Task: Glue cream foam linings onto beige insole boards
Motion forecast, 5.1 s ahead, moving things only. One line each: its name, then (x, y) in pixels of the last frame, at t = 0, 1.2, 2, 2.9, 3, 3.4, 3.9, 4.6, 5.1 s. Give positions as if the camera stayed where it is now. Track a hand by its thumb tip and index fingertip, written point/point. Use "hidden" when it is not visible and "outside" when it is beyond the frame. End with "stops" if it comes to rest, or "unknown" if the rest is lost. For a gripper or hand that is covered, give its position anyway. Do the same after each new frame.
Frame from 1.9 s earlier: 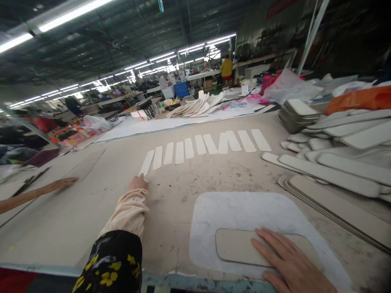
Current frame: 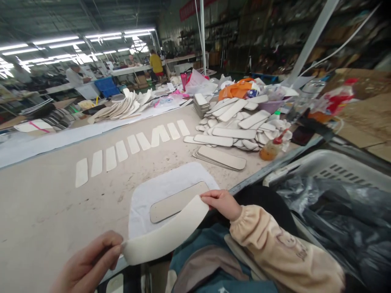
cream foam lining strip: (168, 238) (179, 206) (180, 200) stops
left hand: (125, 245)/(120, 255) (149, 214)/(147, 224) (153, 207)/(151, 215) (150, 204)/(148, 207) (148, 206)/(147, 207) (151, 215)/(153, 210) stops
right hand: (202, 198)/(199, 198) (207, 189)/(207, 191) (204, 190)/(207, 190) stops

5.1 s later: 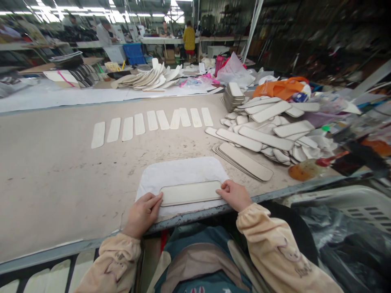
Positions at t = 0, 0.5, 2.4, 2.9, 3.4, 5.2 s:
beige insole board: (191, 195) (195, 195) hidden hidden (196, 203) hidden
right hand: (220, 190)/(223, 191) (182, 211)/(187, 188) unknown

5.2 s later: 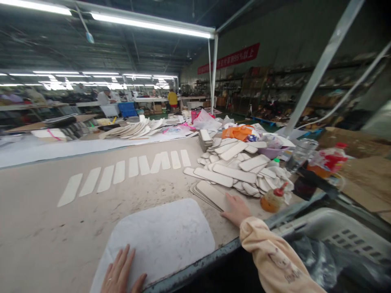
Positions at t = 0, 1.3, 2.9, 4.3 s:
cream foam lining strip: (70, 190) (71, 189) outside (165, 245)
beige insole board: (218, 197) (158, 246) (164, 248) (164, 248)
left hand: (140, 275)/(137, 252) (78, 208)/(73, 205) outside (134, 244)/(130, 245)
right hand: (226, 212)/(229, 194) (176, 259)/(169, 238) (187, 265)/(188, 263) (199, 239)/(199, 243)

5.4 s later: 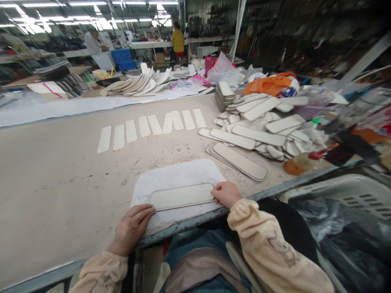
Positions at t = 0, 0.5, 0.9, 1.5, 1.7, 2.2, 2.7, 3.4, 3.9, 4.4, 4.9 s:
cream foam lining strip: (182, 196) (183, 196) (183, 195) (183, 196) (183, 196) (183, 197) (185, 196) (182, 197) (184, 195) (222, 146) (269, 116)
beige insole board: (182, 198) (183, 197) (183, 197) (184, 198) (183, 198) (183, 199) (185, 198) (182, 199) (184, 197) (222, 148) (269, 118)
left hand: (152, 214)/(155, 210) (153, 215)/(155, 210) (153, 214)/(155, 210) (153, 216)/(156, 210) (154, 215)/(156, 211) (157, 215)/(156, 200) (180, 213)/(178, 193) unknown
right hand: (215, 194)/(214, 196) (216, 193)/(214, 196) (215, 192)/(216, 196) (164, 224)/(168, 198) (186, 216)/(190, 192) (196, 214)/(199, 191) (197, 213)/(199, 191) (170, 224)/(175, 196) (208, 194)/(213, 176) (252, 146)/(245, 148) (244, 174)/(246, 160)

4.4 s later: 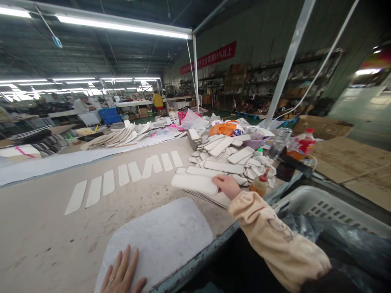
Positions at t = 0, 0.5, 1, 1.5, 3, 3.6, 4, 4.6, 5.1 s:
cream foam lining strip: (195, 183) (226, 154) stops
beige insole board: (195, 185) (226, 155) stops
cream foam lining strip: (93, 191) (93, 191) (93, 191) (93, 191) (95, 216) (140, 266) (163, 250) (167, 247) (169, 243)
beige insole board: (217, 198) (212, 192) (202, 194) (164, 242) (160, 238) (178, 239) (178, 239) (178, 239) (154, 239)
left hand: (138, 279)/(137, 253) (139, 282)/(136, 254) (134, 283)/(134, 259) (93, 238)/(96, 237) (82, 238)/(80, 241) unknown
right hand: (213, 181)/(211, 183) (219, 207)/(218, 192) (215, 203)/(214, 202) (188, 254)/(181, 235) (184, 255)/(179, 234) (189, 228)/(186, 224) (197, 226)/(200, 233) (195, 223)/(200, 228) (194, 224)/(200, 229)

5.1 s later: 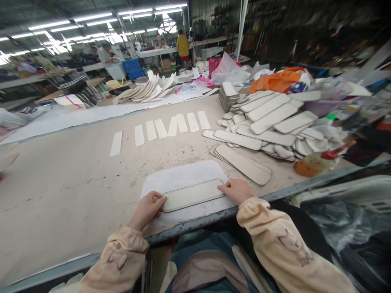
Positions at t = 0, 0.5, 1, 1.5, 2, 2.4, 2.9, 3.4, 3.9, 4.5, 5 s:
beige insole board: (193, 197) (187, 197) (197, 192) (197, 192) (192, 196) (187, 201) (196, 197) (202, 196) (181, 209) (192, 207) (194, 207)
left hand: (166, 197)/(163, 199) (166, 202)/(164, 196) (167, 202)/(164, 196) (166, 202)/(164, 196) (163, 205)/(160, 193) (165, 218)/(169, 212) (166, 219)/(169, 212) (167, 219)/(170, 212) (166, 218)/(170, 213) (166, 220)/(170, 213) (160, 220)/(159, 205)
right hand: (220, 186)/(225, 191) (219, 186)/(225, 191) (219, 186)/(224, 191) (219, 187)/(225, 192) (219, 187)/(225, 192) (219, 187)/(225, 191) (219, 187)/(224, 191) (220, 186)/(225, 192) (221, 183)/(230, 188) (184, 220)/(185, 196) (210, 203)/(212, 183)

